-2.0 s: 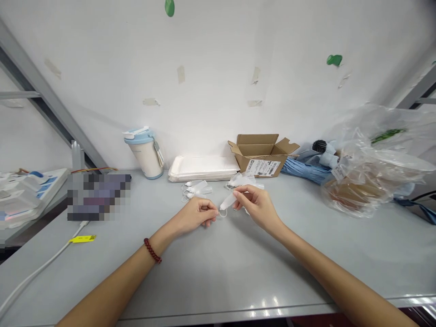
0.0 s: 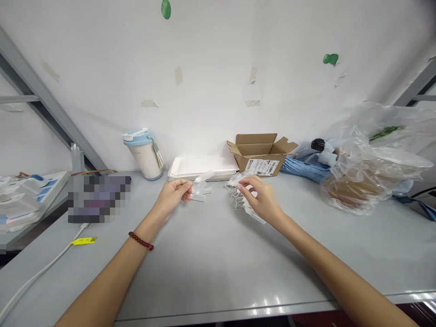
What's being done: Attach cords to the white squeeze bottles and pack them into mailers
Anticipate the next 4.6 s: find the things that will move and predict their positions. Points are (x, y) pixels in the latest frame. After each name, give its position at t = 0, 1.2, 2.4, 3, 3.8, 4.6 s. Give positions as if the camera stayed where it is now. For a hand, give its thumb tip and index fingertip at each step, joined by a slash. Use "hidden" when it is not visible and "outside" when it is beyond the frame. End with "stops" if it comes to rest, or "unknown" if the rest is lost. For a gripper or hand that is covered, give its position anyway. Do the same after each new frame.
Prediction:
right hand: (239, 186)/(237, 188) (261, 207)/(256, 203) (238, 198)/(232, 195) stops

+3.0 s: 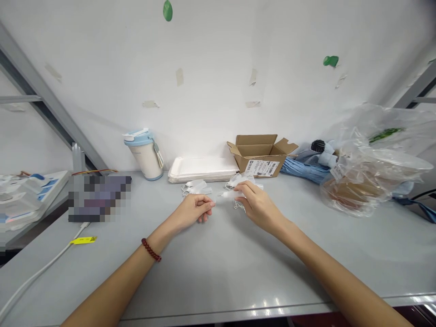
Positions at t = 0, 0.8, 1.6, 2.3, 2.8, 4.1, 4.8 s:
small white squeeze bottle with cord: (232, 194) (230, 196) (229, 196) (228, 200) (227, 202) (198, 182) (198, 186)
left hand: (218, 203)/(214, 208) (215, 199)/(213, 207) (215, 200)/(213, 207) (216, 203)/(215, 210) (218, 205)/(215, 212) (192, 187)/(190, 191) (193, 188)/(194, 177)

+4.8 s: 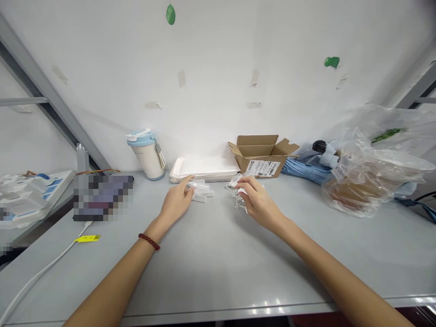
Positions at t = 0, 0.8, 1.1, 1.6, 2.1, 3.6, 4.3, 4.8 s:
small white squeeze bottle with cord: hidden hidden hidden (251, 199) (248, 194) (231, 200) (231, 203) (230, 206)
left hand: (194, 188)/(195, 177) (193, 192)/(198, 187) (196, 193)/(200, 189) (201, 195)/(205, 192) (212, 199)/(215, 197) (219, 198)/(216, 206) (221, 201)/(216, 209) (221, 204)/(218, 210)
right hand: (242, 192)/(234, 190) (254, 185)/(247, 184) (259, 194)/(250, 195) (257, 203)/(246, 198) (246, 197)/(240, 192) (236, 204)/(228, 201) (236, 205)/(228, 203) (236, 206)/(228, 207)

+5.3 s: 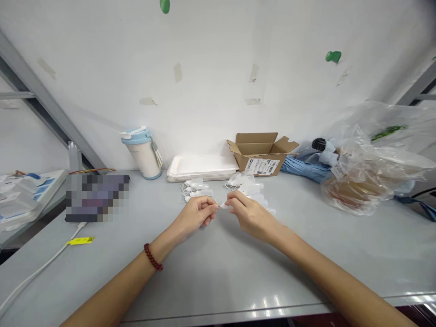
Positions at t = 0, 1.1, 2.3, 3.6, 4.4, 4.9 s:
small white squeeze bottle with cord: (228, 206) (225, 206) (223, 201) (195, 183) (197, 185) hidden
small white squeeze bottle with cord: hidden hidden hidden (249, 211) (250, 216) (236, 206)
left hand: (219, 206)/(217, 214) (220, 204)/(217, 213) (214, 197)/(210, 207) (193, 184)/(192, 183) (197, 186)/(196, 185) (209, 193)/(209, 199)
right hand: (234, 206)/(226, 208) (232, 208)/(224, 209) (230, 206)/(225, 201) (254, 214)/(254, 212) (255, 218)/(254, 217) (237, 211)/(237, 211)

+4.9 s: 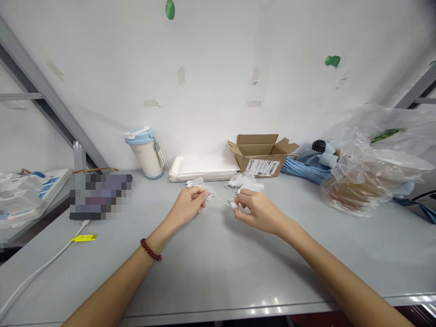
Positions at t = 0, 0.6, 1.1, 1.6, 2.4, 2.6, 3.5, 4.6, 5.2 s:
small white squeeze bottle with cord: (236, 206) (233, 213) (233, 214) (232, 216) (231, 218) (231, 218) (232, 216) (231, 216) (229, 220)
left hand: (211, 193)/(210, 199) (221, 201)/(218, 212) (222, 204)/(220, 215) (223, 209)/(221, 216) (225, 212)/(221, 220) (222, 207)/(219, 216) (223, 208)/(219, 218) (223, 207)/(218, 217) (226, 214)/(220, 222)
right hand: (238, 211)/(238, 211) (232, 217)/(234, 220) (231, 217)/(233, 220) (230, 219)/(235, 223) (229, 222)/(235, 225) (229, 221)/(235, 224) (229, 220)/(234, 223) (229, 220)/(235, 224) (227, 223)/(233, 228)

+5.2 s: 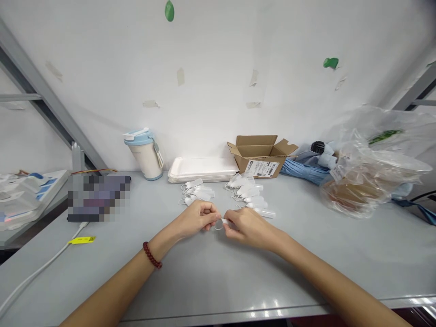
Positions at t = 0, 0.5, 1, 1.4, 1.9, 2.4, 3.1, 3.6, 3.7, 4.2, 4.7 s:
small white squeeze bottle with cord: (228, 222) (227, 222) (225, 214) (226, 210) (225, 211) (222, 206) (195, 184) (195, 184) (196, 184) (196, 183) hidden
small white squeeze bottle with cord: hidden hidden hidden hidden hidden hidden hidden (258, 210) (258, 211) (255, 211) (229, 225)
left hand: (224, 215)/(219, 223) (224, 217)/(219, 224) (218, 207)/(213, 216) (216, 201)/(213, 211) (217, 207)/(214, 213) (212, 200)/(208, 207) (190, 184)/(190, 188) (192, 183)/(195, 184) (192, 183)/(196, 184) (196, 185)/(198, 188) (222, 203)/(219, 214)
right hand: (226, 225)/(232, 230) (225, 225)/(232, 231) (225, 220)/(226, 218) (226, 215)/(225, 215) (226, 216)/(227, 218) (226, 212)/(224, 207) (256, 196)/(256, 203) (260, 213)/(262, 211) (261, 215)/(262, 212) (258, 215)/(263, 218) (226, 221)/(228, 222)

